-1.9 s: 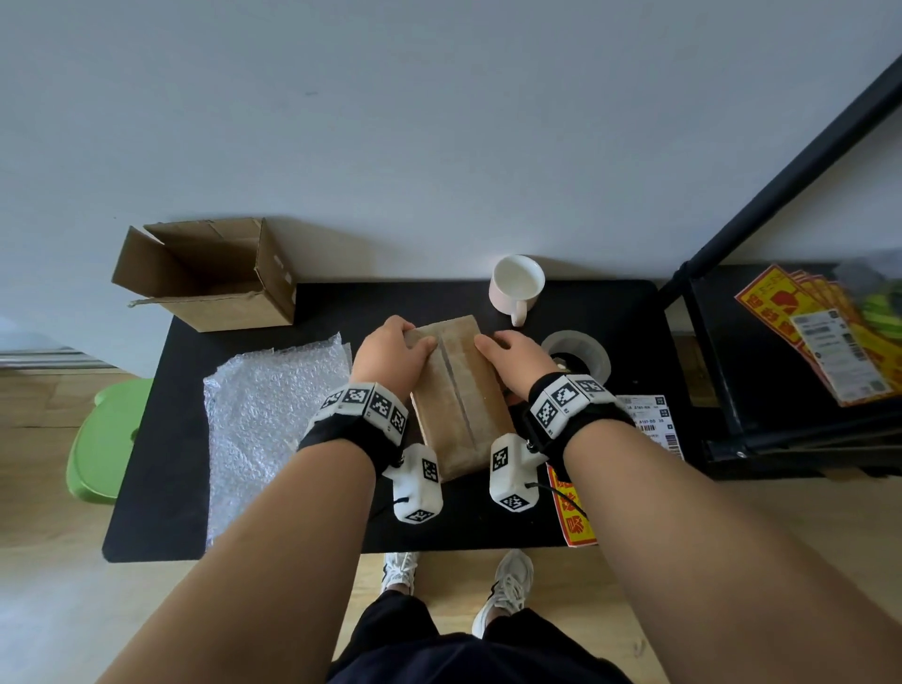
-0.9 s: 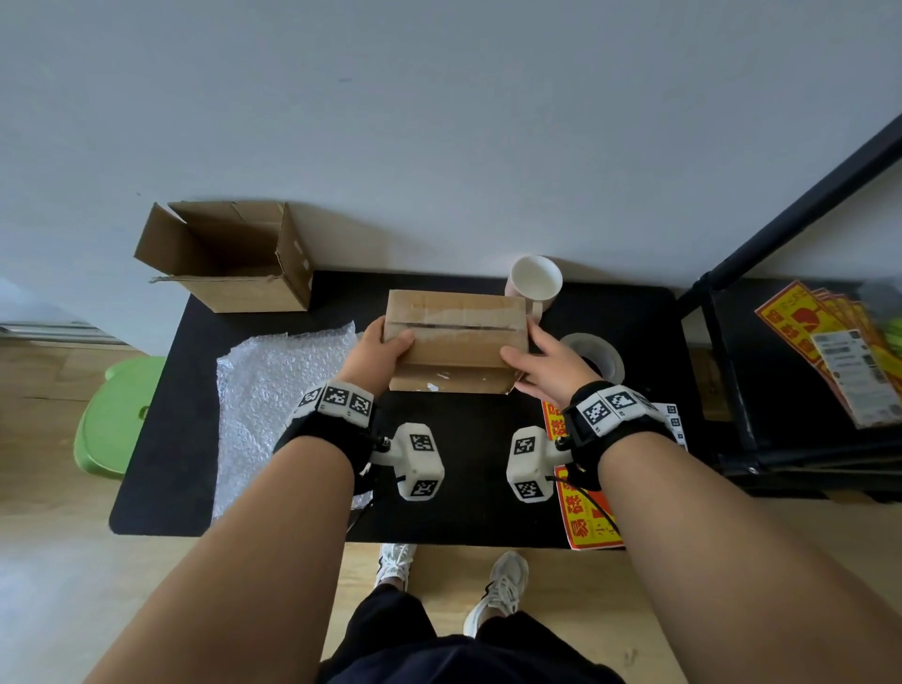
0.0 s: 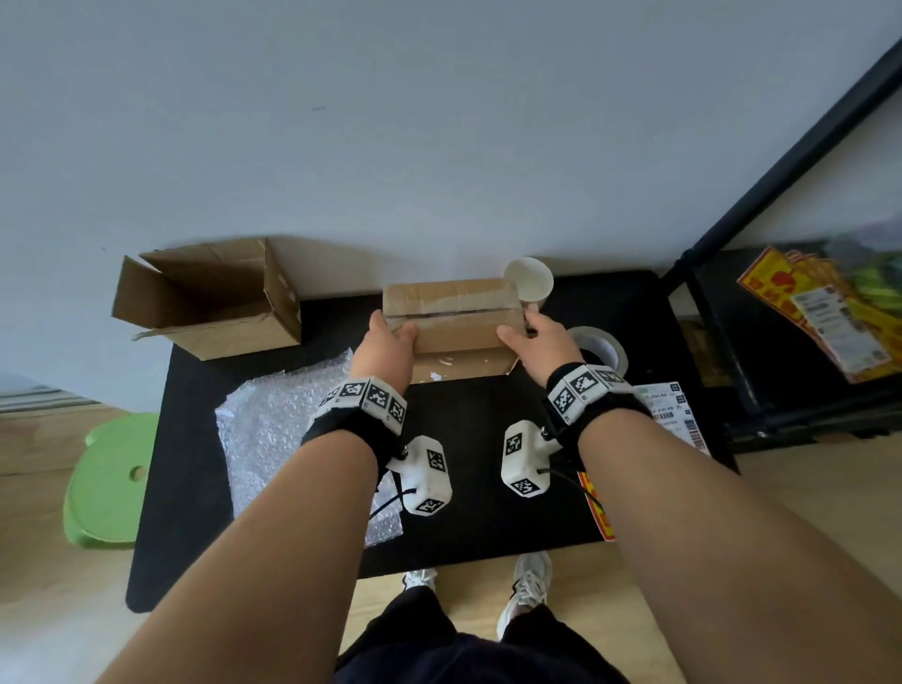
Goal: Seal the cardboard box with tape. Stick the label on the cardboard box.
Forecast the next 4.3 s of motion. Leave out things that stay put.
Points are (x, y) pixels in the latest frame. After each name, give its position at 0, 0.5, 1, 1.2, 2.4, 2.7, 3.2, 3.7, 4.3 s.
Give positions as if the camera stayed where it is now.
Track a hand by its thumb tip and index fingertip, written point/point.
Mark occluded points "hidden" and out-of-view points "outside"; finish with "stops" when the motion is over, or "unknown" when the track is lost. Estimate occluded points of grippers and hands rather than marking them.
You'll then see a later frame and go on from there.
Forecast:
yellow fragile sticker: (565, 409) (565, 409) (565, 409) (565, 409) (576, 405) (607, 405) (625, 347) (637, 367) (652, 384)
fragile sticker sheet with white backing: (596, 508) (596, 508) (596, 508) (596, 508) (623, 486) (657, 488) (679, 467) (650, 483) (659, 507)
left hand: (407, 322)/(387, 317) (467, 344)/(470, 298) (582, 467)/(586, 441) (587, 490)/(597, 460) (574, 480)/(585, 461) (587, 470)/(589, 448) (653, 448)/(646, 450) (628, 448)/(639, 431) (646, 459)/(657, 444)
right hand: (499, 325)/(508, 314) (583, 363)/(570, 357) (664, 463)/(662, 451) (657, 481)/(654, 466) (647, 449)/(640, 439) (688, 445)/(683, 440) (719, 445)/(702, 426) (665, 437)/(663, 413) (664, 443)/(653, 438)

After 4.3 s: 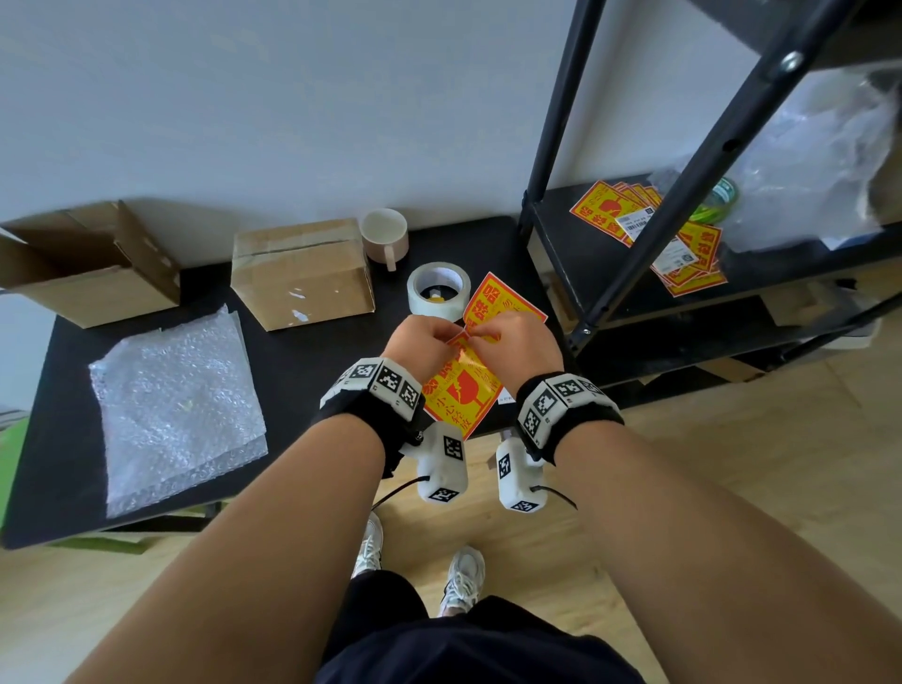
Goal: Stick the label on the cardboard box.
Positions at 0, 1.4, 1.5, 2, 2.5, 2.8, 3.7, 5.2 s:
yellow fragile sticker: (502, 307) (507, 314) (512, 311) (550, 311) (561, 324) (541, 318) (493, 291) (342, 324)
fragile sticker sheet with white backing: (464, 384) (423, 361) (419, 362) (455, 363) (490, 348) (494, 344) (489, 335) (489, 335)
left hand: (453, 346)/(467, 335) (377, 361)/(374, 350) (378, 365)/(366, 353) (425, 338)/(429, 322) (466, 324)/(469, 323) (459, 319)/(465, 316) (494, 317)/(467, 303) (288, 340)/(289, 332)
right hand: (469, 332)/(468, 333) (562, 318)/(554, 313) (570, 317)/(564, 310) (580, 314)/(575, 309) (594, 320)/(587, 320) (573, 312)/(565, 317) (507, 301)/(502, 320) (355, 313)/(355, 317)

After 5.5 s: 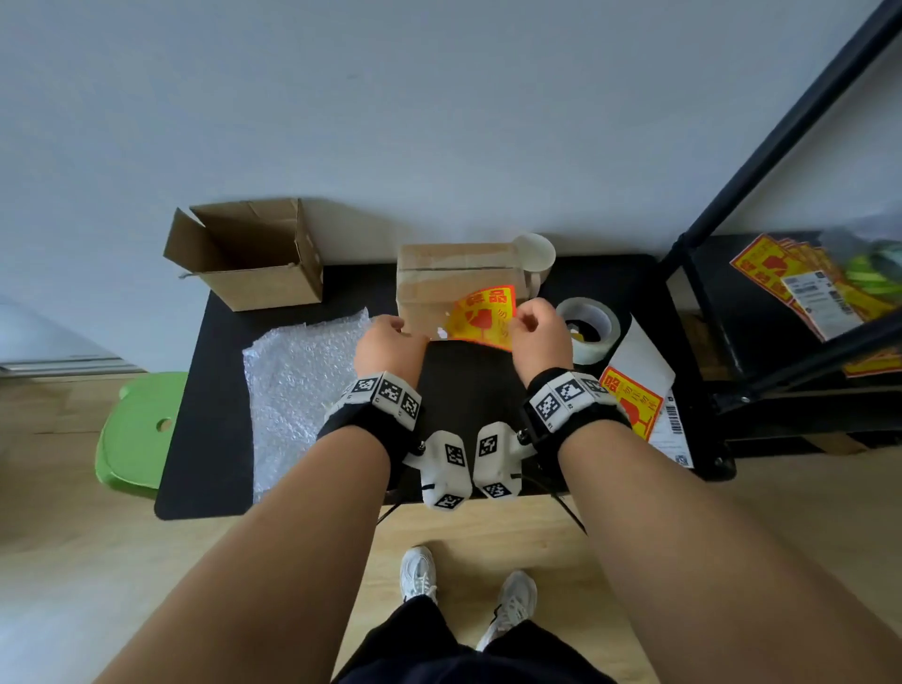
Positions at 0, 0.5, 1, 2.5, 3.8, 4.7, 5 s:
yellow fragile sticker: (481, 317) (486, 286) (477, 312) (460, 330) (456, 315) (465, 310) (462, 302)
left hand: (417, 331)/(403, 319) (417, 308)/(396, 290) (438, 332)/(429, 319) (426, 307)/(426, 313) (423, 297)/(384, 288) (441, 277)/(395, 274) (444, 275)/(395, 269)
right hand: (512, 319)/(509, 319) (516, 287)/(514, 286) (500, 306)/(500, 312) (488, 327)/(492, 330) (482, 300)/(495, 332) (473, 272)/(523, 272) (494, 269)/(518, 276)

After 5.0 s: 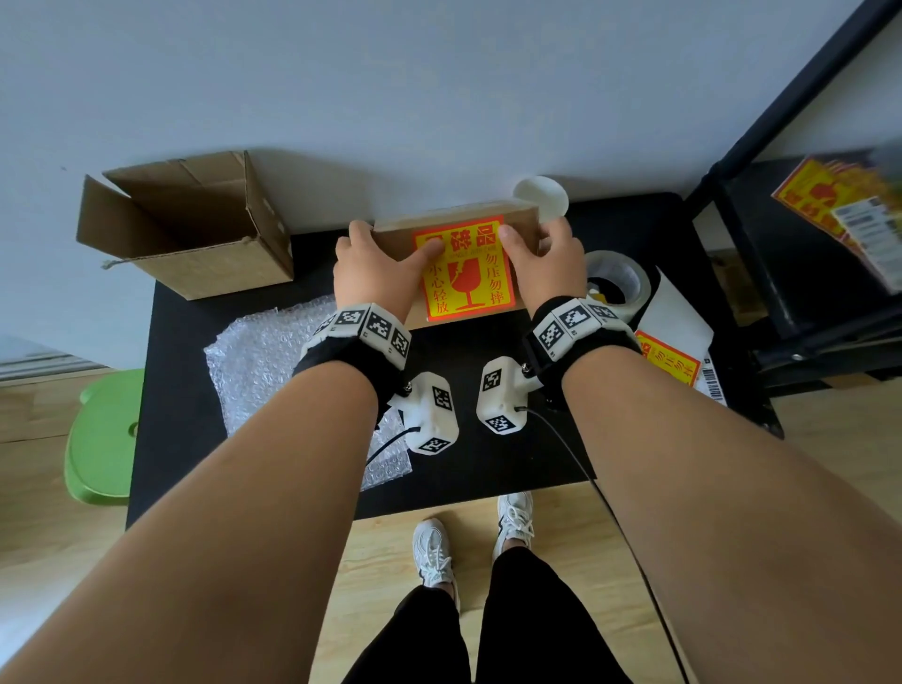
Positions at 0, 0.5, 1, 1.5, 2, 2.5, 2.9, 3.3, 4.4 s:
yellow fragile sticker: (465, 269) (459, 260) (459, 262) (461, 272) (458, 261) (459, 264) (457, 265) (459, 272) (464, 316)
left hand: (440, 239)/(378, 235) (440, 303)/(366, 225) (428, 311)/(360, 227) (441, 237)/(388, 246) (411, 230)/(385, 235) (433, 310)/(365, 231) (442, 314)/(375, 246) (446, 295)/(391, 278) (381, 281)/(377, 232)
right hand: (502, 225)/(530, 232) (486, 302)/(526, 230) (495, 292)/(523, 238) (475, 221)/(544, 229) (482, 236)/(538, 229) (476, 303)/(535, 242) (518, 291)/(534, 256) (493, 246)/(535, 243) (556, 305)/(563, 268)

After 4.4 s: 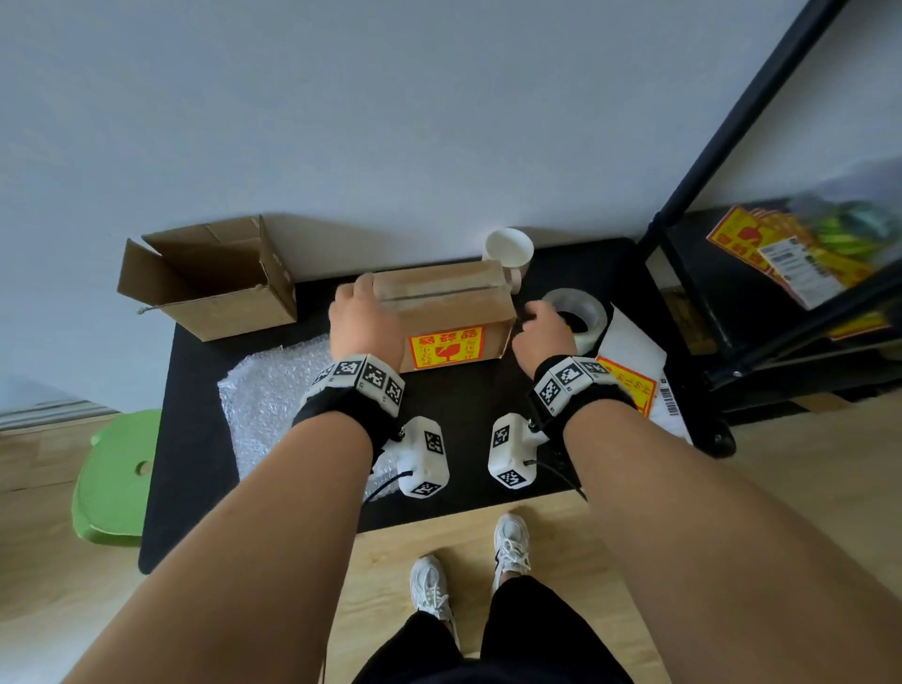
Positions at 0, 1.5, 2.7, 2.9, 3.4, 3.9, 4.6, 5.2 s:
white shipping label: (668, 406) (668, 406) (630, 326) (618, 302) (591, 277) (604, 273) (659, 276) (675, 288)
left hand: (374, 317)/(371, 277) (615, 447)/(627, 409) (615, 328)/(612, 325) (614, 336)/(615, 329) (581, 308)/(578, 302) (601, 319)/(587, 297) (638, 313)/(644, 306) (643, 309)/(644, 304)
right hand: (524, 335)/(530, 303) (664, 423)/(680, 410) (672, 353)/(676, 364) (660, 337)/(655, 344) (643, 326)/(634, 330) (644, 318)/(644, 325) (645, 313)/(638, 317) (648, 314)/(646, 318)

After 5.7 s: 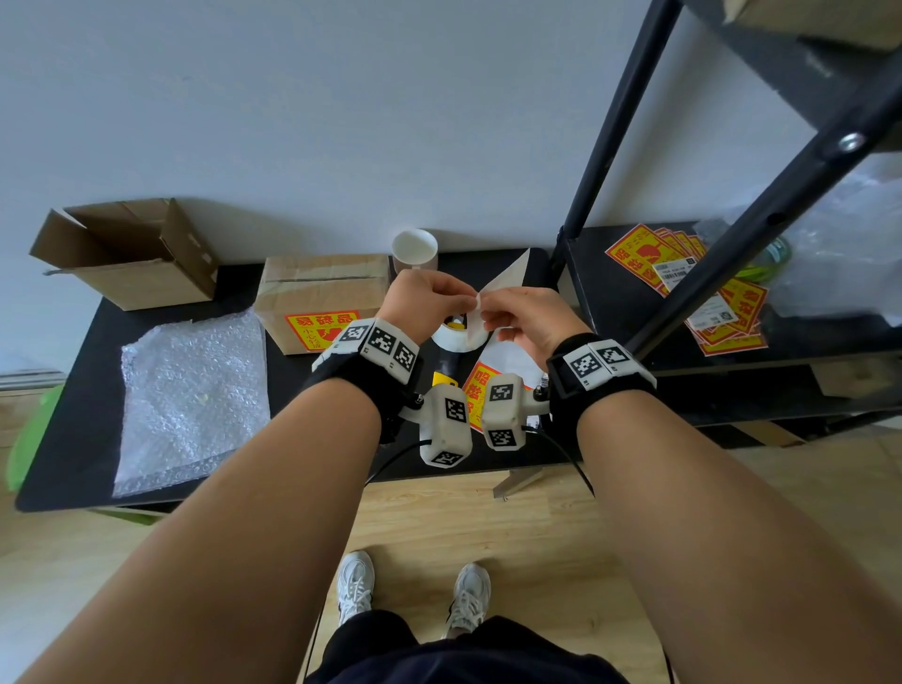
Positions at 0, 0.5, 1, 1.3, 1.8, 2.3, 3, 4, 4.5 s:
white shipping label: (505, 282) (491, 310) (486, 316) (491, 311) (495, 309) (494, 310) (495, 311) (444, 271) (403, 241)
white label backing paper: hidden hidden hidden hidden hidden hidden hidden (489, 284) (497, 267)
left hand: (470, 298)/(473, 296) (471, 307)/(479, 295) (471, 309)/(480, 298) (471, 306)/(479, 297) (470, 303)/(479, 293) (470, 304)/(478, 294) (478, 305)/(484, 298) (403, 261)/(409, 263) (336, 237)/(342, 234)
right hand: (483, 303)/(479, 306) (484, 304)/(476, 306) (483, 304)/(477, 308) (481, 318)/(477, 309) (480, 312)/(477, 305) (477, 310)/(476, 305) (488, 307)/(481, 307) (525, 292)/(520, 297) (545, 280)/(545, 290)

